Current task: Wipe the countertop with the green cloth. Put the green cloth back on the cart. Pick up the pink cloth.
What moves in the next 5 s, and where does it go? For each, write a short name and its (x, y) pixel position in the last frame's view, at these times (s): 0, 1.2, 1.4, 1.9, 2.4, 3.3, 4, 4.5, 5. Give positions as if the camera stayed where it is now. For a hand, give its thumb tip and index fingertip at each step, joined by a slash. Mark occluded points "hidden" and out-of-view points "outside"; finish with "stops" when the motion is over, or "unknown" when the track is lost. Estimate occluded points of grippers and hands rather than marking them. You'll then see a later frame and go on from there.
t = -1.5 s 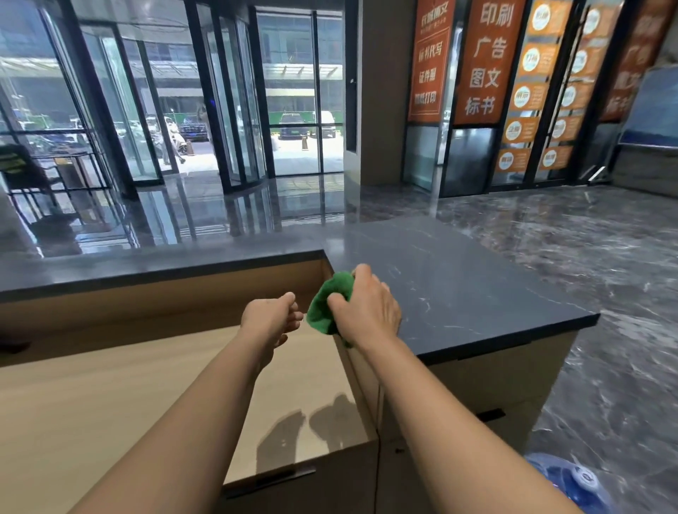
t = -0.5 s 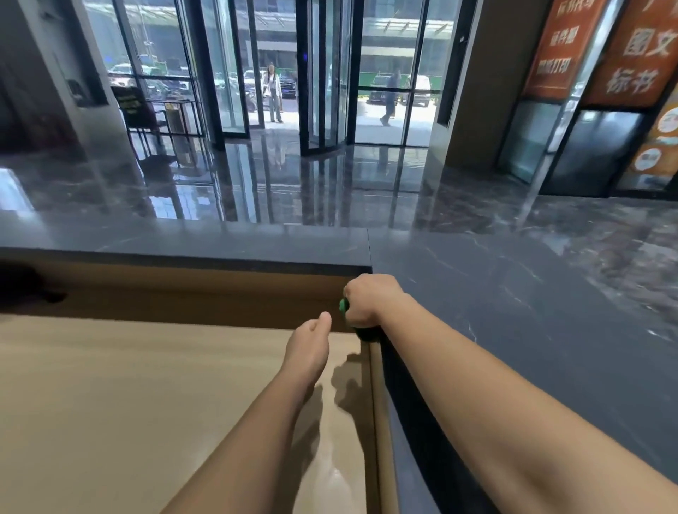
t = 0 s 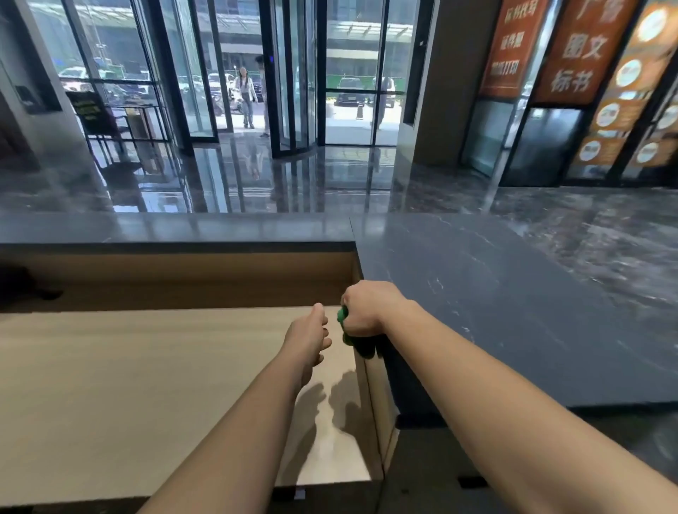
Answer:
green cloth: (344, 319) outside outside hidden hidden hidden hidden hidden hidden
left hand: (316, 305)/(331, 320) outside outside unknown
right hand: (345, 318)/(349, 320) outside outside unknown

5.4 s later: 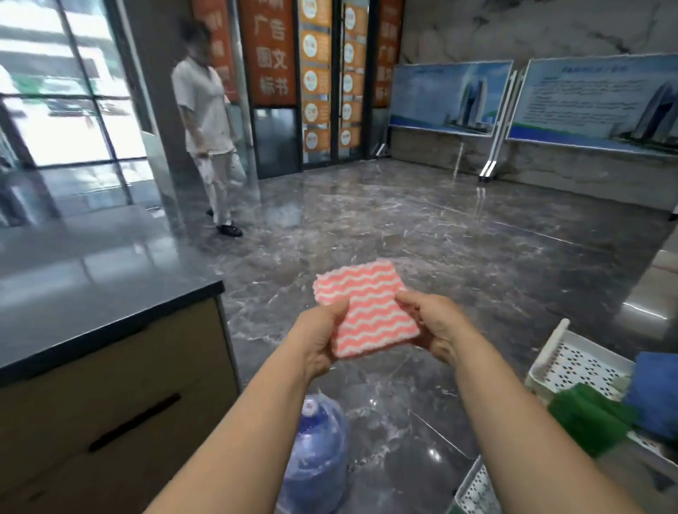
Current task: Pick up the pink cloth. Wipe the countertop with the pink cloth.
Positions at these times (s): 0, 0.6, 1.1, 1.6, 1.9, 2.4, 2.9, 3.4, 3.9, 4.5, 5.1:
pink and white zigzag cloth: (366, 307) outside outside outside outside outside outside outside outside outside outside
left hand: (350, 305)/(361, 310) outside outside outside outside outside outside outside outside outside outside
right hand: (387, 300)/(382, 305) (14, 362)/(15, 376) outside outside outside outside outside outside outside outside outside

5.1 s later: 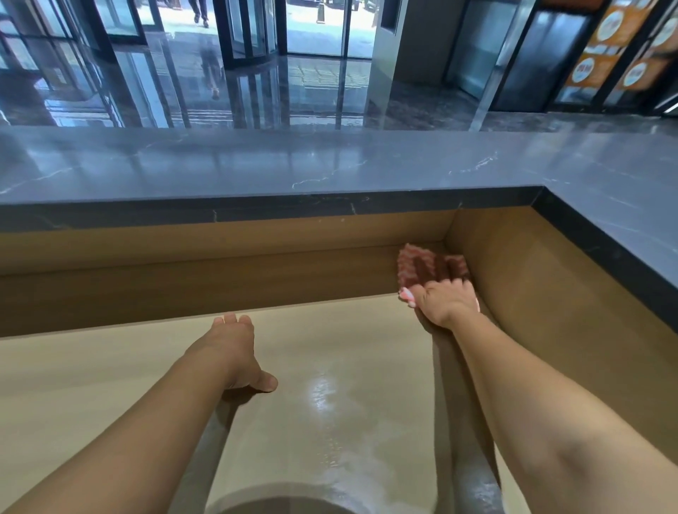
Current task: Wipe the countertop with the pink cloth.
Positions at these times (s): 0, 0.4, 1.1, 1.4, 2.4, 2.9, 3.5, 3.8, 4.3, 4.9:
pink and white zigzag cloth: (432, 274) (340, 300) (440, 294) (412, 306) (476, 353) (313, 423) (506, 398) (404, 461) (375, 495) outside
left hand: (280, 381)/(245, 311) (279, 381)/(244, 314) (279, 379)/(244, 325) (278, 378)/(248, 341) (297, 469)/(259, 445) (279, 482)/(269, 428) (291, 500)/(261, 500) outside outside outside
right hand: (417, 284)/(428, 290) (314, 307)/(323, 297) (422, 300)/(425, 281) (387, 307)/(395, 282) (450, 353)/(459, 321) (273, 454)/(282, 395) (478, 406)/(487, 366) (366, 476)/(383, 413) outside/(352, 455) outside/(456, 458)

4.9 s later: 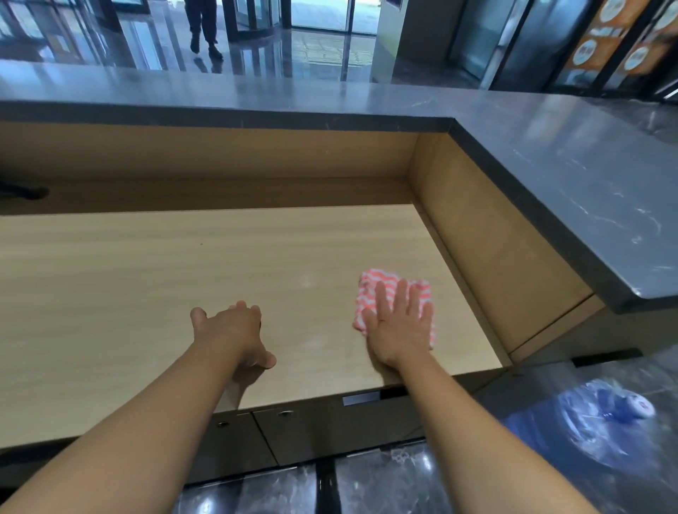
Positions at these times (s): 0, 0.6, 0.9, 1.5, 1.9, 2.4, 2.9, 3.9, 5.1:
pink and white zigzag cloth: (394, 303) (424, 316) (452, 320) (330, 351) (459, 332) (387, 342) (120, 381) (142, 331) (103, 274)
left hand: (275, 353)/(255, 323) (267, 356)/(255, 320) (270, 353)/(257, 319) (252, 380)/(244, 374) (253, 384)/(242, 381) (209, 381)/(213, 370) (0, 409)/(29, 395) (39, 363)/(68, 317) (54, 293)/(67, 272)
right hand: (371, 305)/(385, 278) (409, 323)/(414, 292) (428, 323)/(441, 295) (313, 367)/(316, 328) (441, 337)/(447, 306) (357, 344)/(377, 312) (73, 396)/(107, 346) (103, 337)/(134, 299) (60, 287)/(79, 256)

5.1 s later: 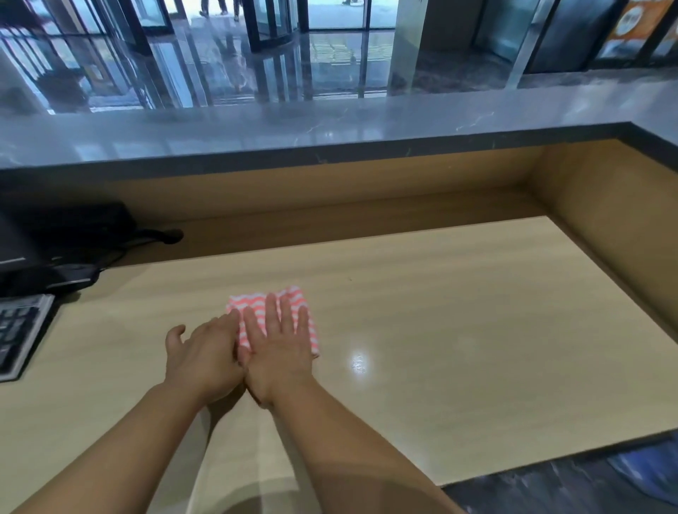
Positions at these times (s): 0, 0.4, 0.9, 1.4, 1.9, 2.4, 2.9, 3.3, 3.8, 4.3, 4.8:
pink and white zigzag cloth: (272, 321) (402, 277) (309, 278) (373, 248) (372, 240) (306, 240) (390, 220) (262, 239) (382, 216) (309, 232) (164, 264)
left hand: (241, 348)/(245, 323) (270, 334)/(262, 289) (273, 339)/(254, 299) (274, 341)/(251, 308) (271, 343)/(249, 290) (270, 343)/(253, 324) (268, 343)/(252, 323) (264, 343)/(256, 324) (267, 344)/(254, 324) (250, 326)/(224, 274) (156, 358)/(133, 309)
right hand: (240, 340)/(246, 304) (381, 285)/(388, 257) (283, 283)/(298, 254) (354, 254)/(359, 233) (349, 242)/(363, 232) (290, 253)/(296, 242) (364, 230)/(381, 234) (248, 249)/(253, 248) (361, 225)/(372, 209) (282, 246)/(301, 243) (138, 292)/(143, 256)

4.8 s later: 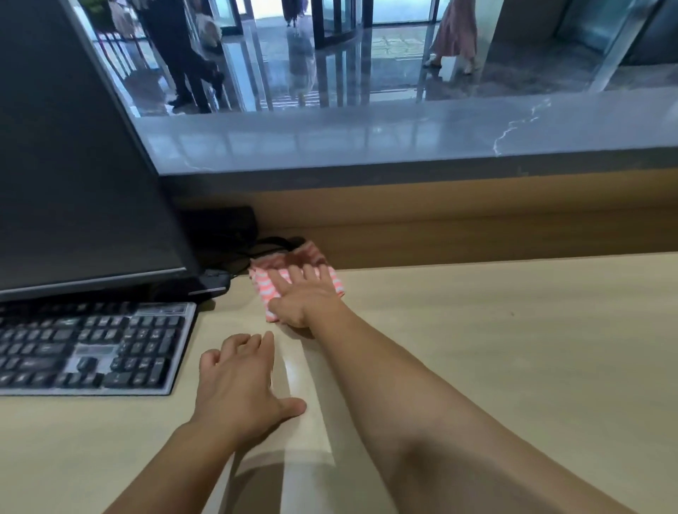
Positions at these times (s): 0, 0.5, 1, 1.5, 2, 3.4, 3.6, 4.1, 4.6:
pink and white zigzag cloth: (295, 277) (419, 281) (374, 314) (324, 354) (482, 379) (350, 453) (267, 487) (498, 468) (297, 497)
left hand: (311, 392)/(277, 329) (305, 407)/(272, 348) (262, 479)/(243, 435) (250, 497)/(245, 462) outside outside outside/(214, 492) outside/(218, 497) outside
right hand: (272, 306)/(273, 266) (393, 293)/(401, 262) (333, 328)/(362, 288) (298, 376)/(303, 331) (437, 383)/(462, 344) (307, 474)/(326, 411) outside/(229, 467) (457, 487)/(462, 420) outside/(268, 452)

